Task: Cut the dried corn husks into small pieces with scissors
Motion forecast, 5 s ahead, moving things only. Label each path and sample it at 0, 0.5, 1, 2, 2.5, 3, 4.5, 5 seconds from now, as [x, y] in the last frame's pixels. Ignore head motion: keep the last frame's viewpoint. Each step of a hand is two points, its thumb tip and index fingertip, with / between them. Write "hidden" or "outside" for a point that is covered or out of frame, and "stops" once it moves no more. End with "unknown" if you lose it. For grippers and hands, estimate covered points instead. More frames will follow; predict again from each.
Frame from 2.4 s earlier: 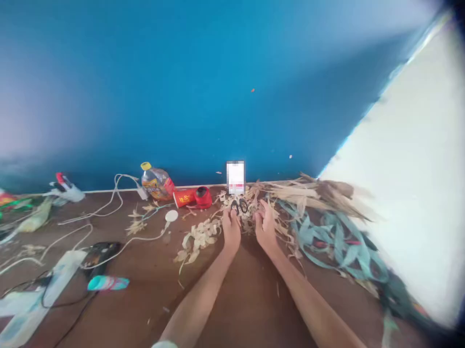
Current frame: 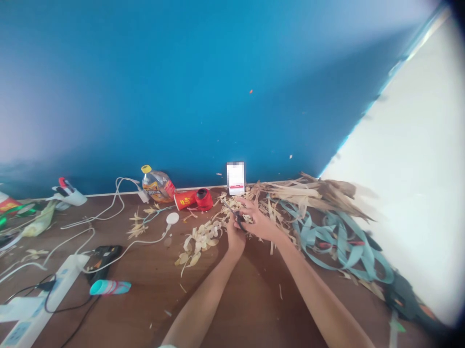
black-handled scissors: [240, 217] [257, 199] [258, 204] [249, 224] [255, 206] [249, 195] [250, 196] [252, 197]
small dried corn husk piece: hidden hidden hidden hidden hidden [243, 200] [230, 184] [232, 187]
right hand: [239, 224]/[238, 222] [254, 210]/[249, 216] [254, 209]/[255, 210] [248, 228]/[255, 234] [253, 208]/[258, 214] [250, 203]/[257, 208] [250, 207]/[253, 209] unknown

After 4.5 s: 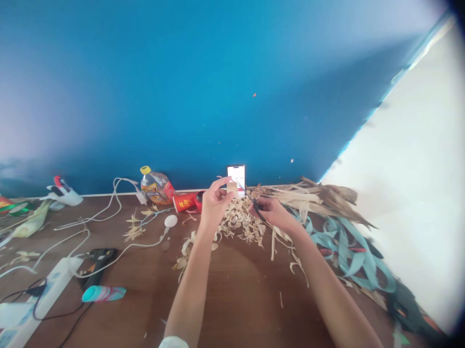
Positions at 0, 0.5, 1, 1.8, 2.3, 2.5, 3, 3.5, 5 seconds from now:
black-handled scissors: [251, 200] [253, 202] [254, 203] [255, 204] [252, 203] [254, 203] [244, 204] stops
left hand: [235, 193]/[231, 179] [237, 195]/[231, 177] [237, 197]/[231, 177] [234, 196]/[232, 189] [234, 196]/[234, 185] [234, 193]/[231, 182] [227, 187]/[219, 178] [230, 187]/[222, 177] [229, 186]/[216, 177]

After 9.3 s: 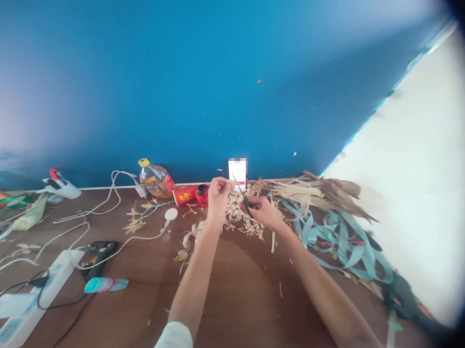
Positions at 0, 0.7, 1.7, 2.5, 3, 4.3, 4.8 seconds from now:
right hand: [241, 207]/[246, 213] [244, 208]/[246, 211] [246, 208]/[249, 213] [248, 208]/[252, 213] [249, 209]/[252, 212] stops

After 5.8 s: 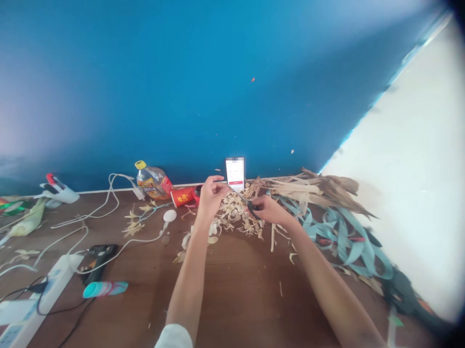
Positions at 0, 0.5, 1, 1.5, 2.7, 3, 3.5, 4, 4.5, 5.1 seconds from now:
black-handled scissors: [246, 201] [249, 203] [251, 204] [253, 192] [243, 184] [242, 184] [242, 185] [238, 188] [233, 190] [233, 191]
small dried corn husk piece: [225, 188] [224, 190] [226, 195] [223, 190] [236, 194] [236, 195] [235, 194] [219, 180] stops
left hand: [229, 188]/[224, 179] [229, 191]/[225, 180] [229, 197]/[227, 185] [226, 189]/[228, 189] [235, 191]/[232, 193] [238, 195]/[236, 191] [238, 198]/[235, 199] [223, 180]/[220, 180] [223, 179]/[224, 176] [222, 180]/[221, 182]
right hand: [251, 212]/[254, 217] [254, 213]/[262, 217] [261, 212]/[266, 215] [257, 202]/[263, 209] [240, 194]/[245, 199] [242, 196]/[246, 200] [244, 196]/[246, 201] [239, 198]/[241, 203] [237, 200]/[242, 204] [239, 202]/[246, 206]

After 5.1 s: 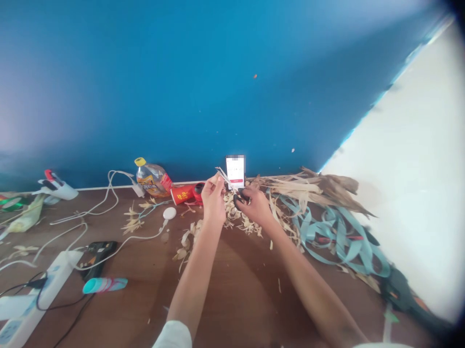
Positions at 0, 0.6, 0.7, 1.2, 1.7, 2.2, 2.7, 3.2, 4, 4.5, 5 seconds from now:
right hand: [239, 200]/[246, 204] [241, 200]/[252, 206] [242, 199]/[253, 206] [242, 200]/[249, 205] [238, 201]/[244, 206] [236, 201]/[242, 207] [238, 202]/[243, 208] [237, 202]/[242, 208] [233, 202]/[235, 207] [234, 202]/[238, 207] [235, 202]/[240, 208]

